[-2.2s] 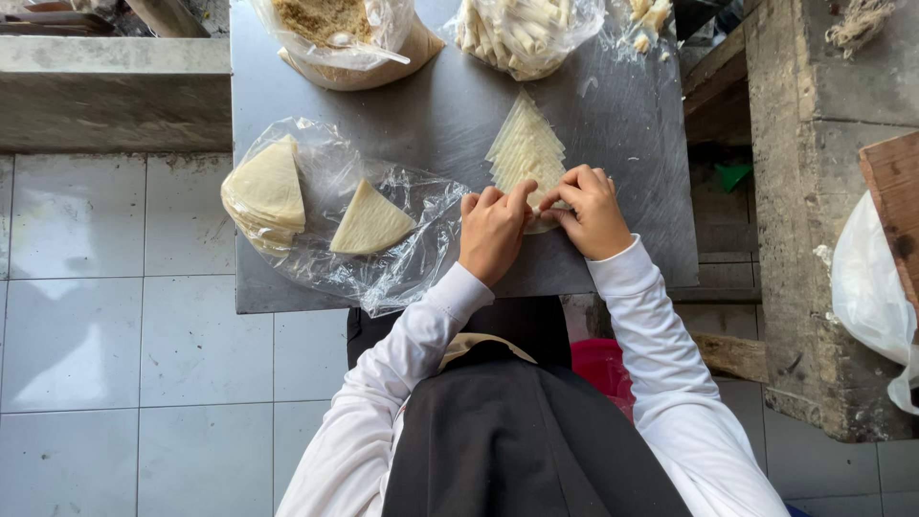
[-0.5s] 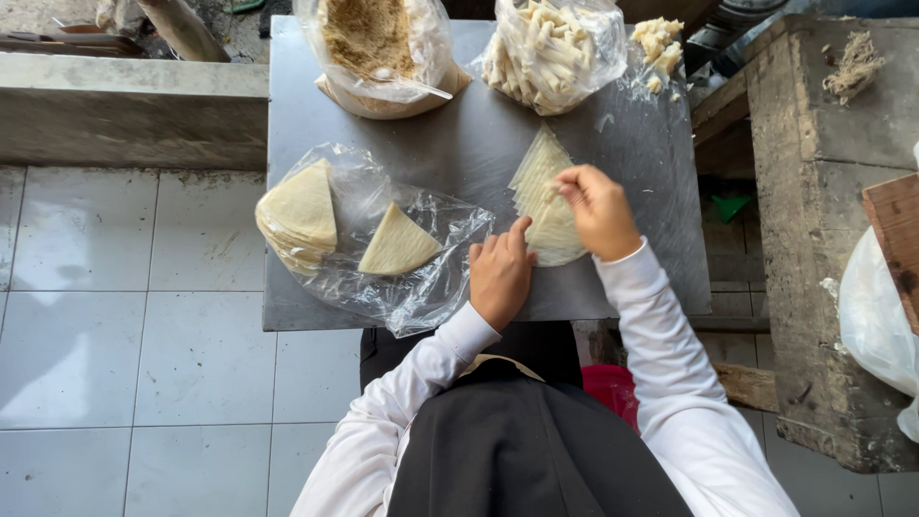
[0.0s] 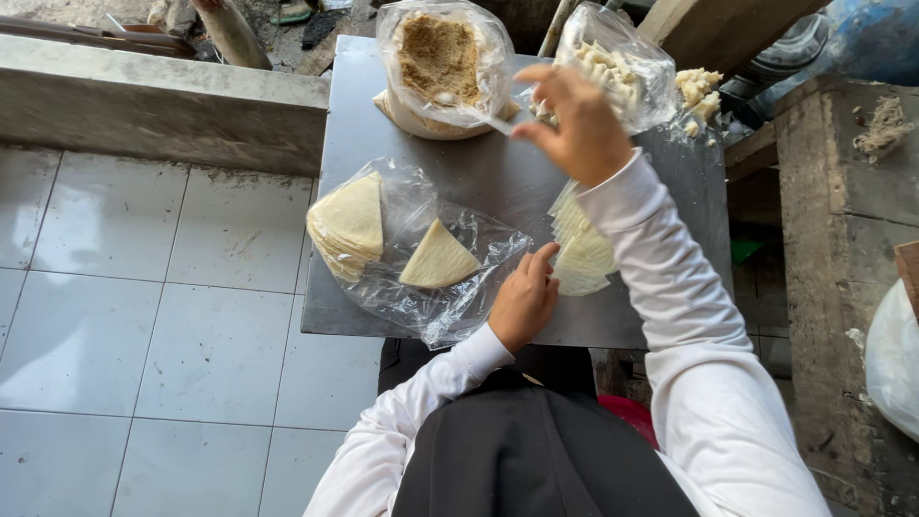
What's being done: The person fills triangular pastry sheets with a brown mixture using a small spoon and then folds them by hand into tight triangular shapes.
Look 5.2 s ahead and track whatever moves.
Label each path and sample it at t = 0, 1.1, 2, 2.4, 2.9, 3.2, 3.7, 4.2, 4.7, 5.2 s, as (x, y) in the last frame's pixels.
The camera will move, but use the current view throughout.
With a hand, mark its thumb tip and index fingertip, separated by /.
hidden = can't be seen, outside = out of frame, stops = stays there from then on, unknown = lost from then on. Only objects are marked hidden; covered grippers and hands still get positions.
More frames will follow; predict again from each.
small clear plastic spoon: (478, 115) (476, 48) (445, 77) (458, 81) (460, 97) (467, 92) (472, 92) (478, 89) (551, 150) (588, 274)
right hand: (514, 123)/(521, 78) (475, 41)/(487, 49) (464, 79)/(464, 75) (479, 80)/(480, 79) (456, 87)/(461, 84) (481, 85)/(479, 82) (492, 88)/(484, 83) (509, 85)/(498, 81) (613, 153)/(599, 146) (640, 269)/(626, 267)

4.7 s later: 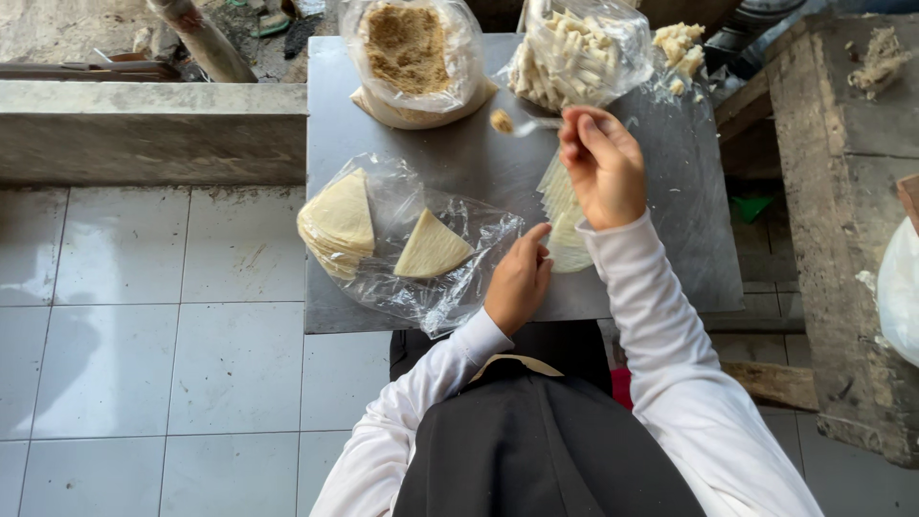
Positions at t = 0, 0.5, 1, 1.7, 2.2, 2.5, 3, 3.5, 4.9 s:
small clear plastic spoon: (528, 125) (576, 247) (576, 253) (589, 166) (421, 75) stops
triangular pastry sheet: (569, 250) (569, 256) (573, 258) (568, 255) (569, 256) (569, 255) (566, 256) (563, 250) (551, 243)
right hand: (588, 121)/(574, 115) (631, 237)/(617, 236) (624, 254)/(613, 254) (642, 177)/(630, 165) (534, 100)/(537, 69) (596, 246)/(602, 237) (586, 258)/(595, 251) (577, 257)/(587, 246) (558, 245)/(566, 237)

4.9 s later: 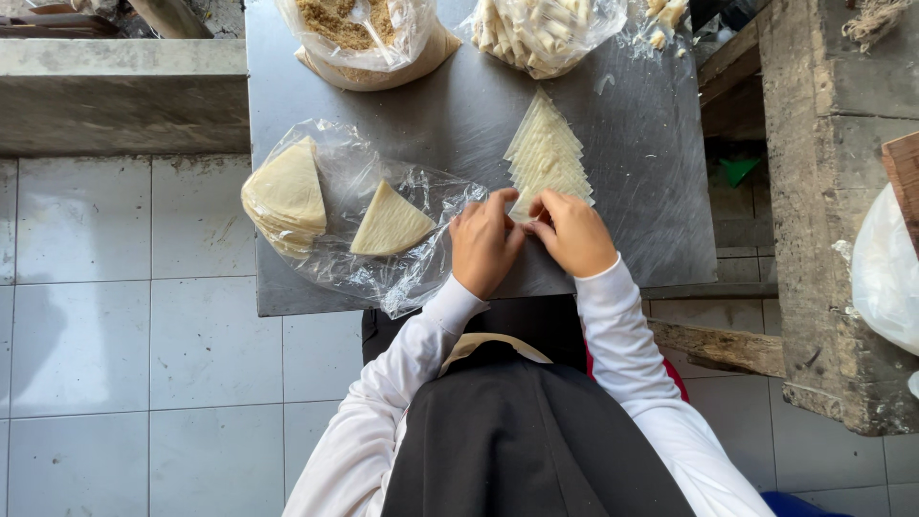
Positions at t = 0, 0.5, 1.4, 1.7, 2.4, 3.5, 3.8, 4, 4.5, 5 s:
small clear plastic spoon: (373, 32) (373, 32) (373, 32) (373, 32) (373, 32) (373, 32) (368, 26) (366, 28) (371, 32) (373, 7)
triangular pastry sheet: (524, 221) (533, 229) (529, 239) (529, 244) (527, 227) hidden hidden hidden hidden hidden
left hand: (520, 226)/(512, 195) (526, 232)/(530, 213) (525, 248)/(513, 221) (521, 253)/(521, 228) (513, 205)/(503, 164) (518, 207)/(525, 173) (509, 211)/(511, 195) (516, 223)/(512, 226) (526, 219)/(535, 209) (525, 217)/(524, 190)
right hand: (528, 224)/(537, 215) (539, 232)/(542, 228) (536, 248)/(544, 241) (536, 251)/(540, 242) (527, 203)/(545, 193) (447, 39)/(461, 5) (367, 48)/(387, 36) (366, 59)/(385, 42) (375, 60)/(391, 37) (382, 9)/(392, 8)

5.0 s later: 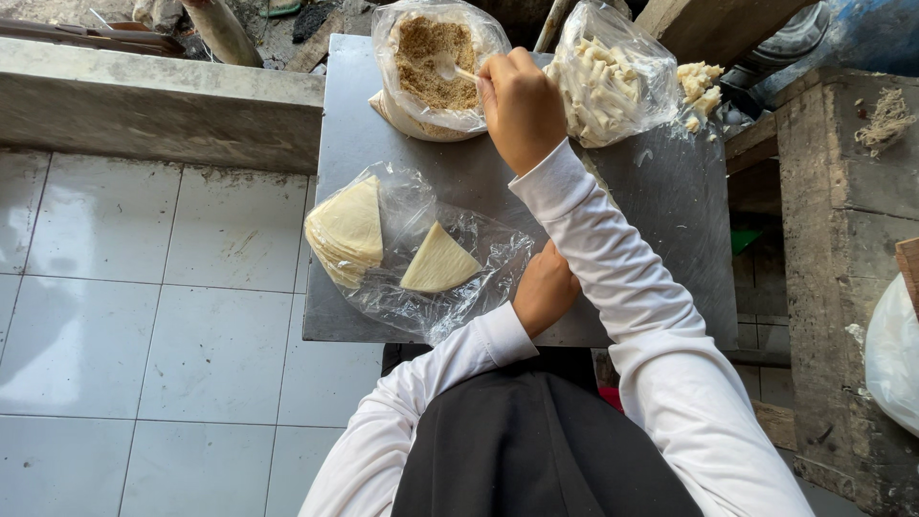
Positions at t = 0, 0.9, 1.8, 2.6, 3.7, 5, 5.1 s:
small clear plastic spoon: (457, 70) (454, 66) (597, 163) (610, 256) (610, 257) (425, 57) (430, 71)
left hand: (574, 273)/(576, 247) (568, 260)/(566, 234) (575, 260)/(570, 217) (582, 261)/(573, 219) (581, 262)/(570, 216) (580, 252)/(573, 227) (581, 259)/(575, 218)
right hand: (477, 80)/(486, 80) (484, 68)/(483, 70) (668, 174)/(658, 175) (665, 266)/(664, 263) (667, 266)/(666, 261) (439, 64)/(482, 77) (468, 67)/(507, 78)

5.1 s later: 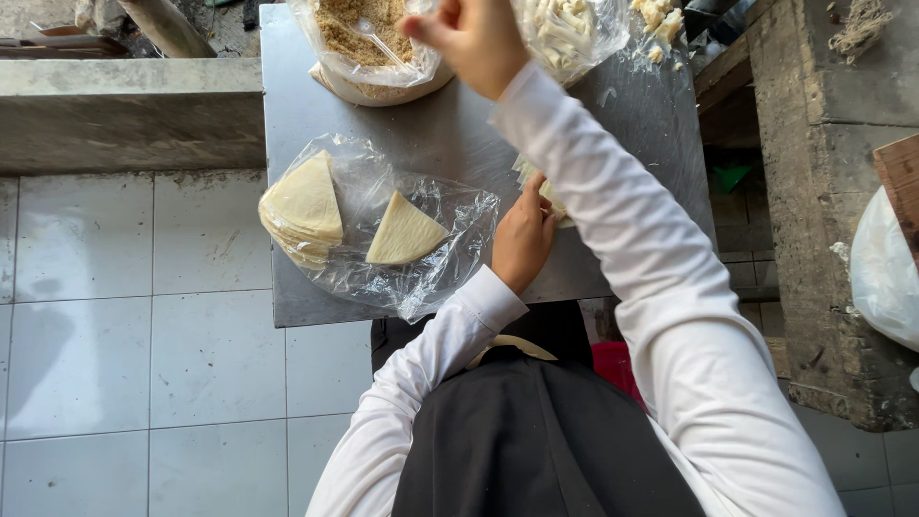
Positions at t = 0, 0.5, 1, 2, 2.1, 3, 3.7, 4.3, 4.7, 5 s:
triangular pastry sheet: (557, 210) (573, 205) (572, 205) (566, 214) (564, 215) (562, 224) (558, 225) (563, 209) (559, 200) (559, 190)
left hand: (552, 218)/(540, 176) (559, 218)/(546, 173) (564, 217)/(551, 171) (562, 217)/(551, 171) (554, 220)/(554, 174) (560, 231)/(567, 204) (553, 229)/(560, 207) (559, 223)/(559, 192) (556, 208)/(546, 179) (549, 203)/(538, 175)
right hand: (402, 27)/(446, 36) (600, 221)/(605, 212) (596, 213)/(602, 211) (579, 222)/(575, 213) (579, 225)/(573, 214) (569, 230)/(568, 227) (569, 231)/(574, 223) (569, 224)/(572, 211) (563, 204)/(573, 196) (564, 196)/(573, 189)

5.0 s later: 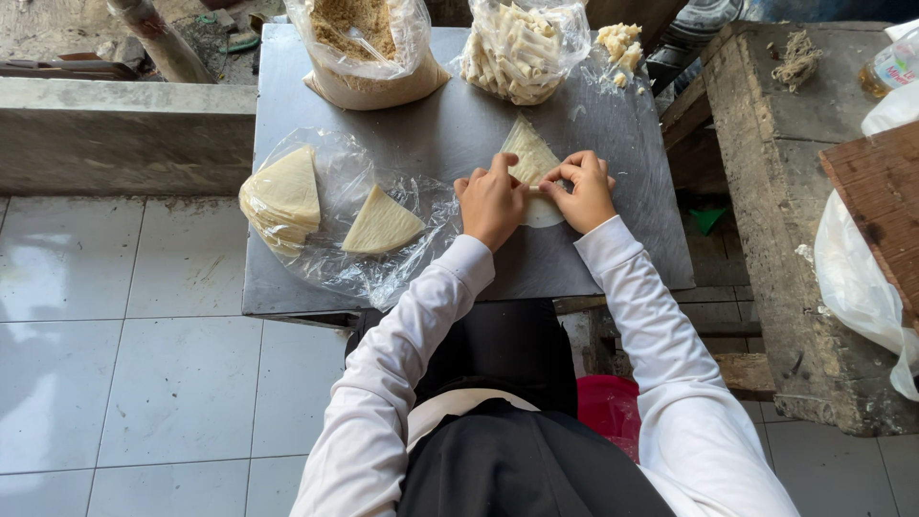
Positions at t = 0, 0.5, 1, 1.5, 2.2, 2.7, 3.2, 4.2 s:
small clear plastic spoon: (365, 45) (365, 45) (365, 45) (365, 45) (359, 43) (350, 34) (353, 36) outside
triangular pastry sheet: (536, 188) (533, 174) (527, 148) (550, 60) hidden hidden hidden hidden
left hand: (524, 188)/(513, 161) (523, 164)/(504, 120) (517, 151)/(512, 121) (522, 162)/(500, 134) (517, 190)/(508, 181) (525, 202)/(517, 187) (525, 188)/(521, 172) (518, 183)/(513, 166)
right hand: (539, 187)/(547, 181) (537, 149)/(550, 143) (541, 156)/(540, 139) (562, 70)/(558, 59) (359, 48)/(376, 46) (385, 38)/(384, 30) (341, 1)/(344, 6) outside

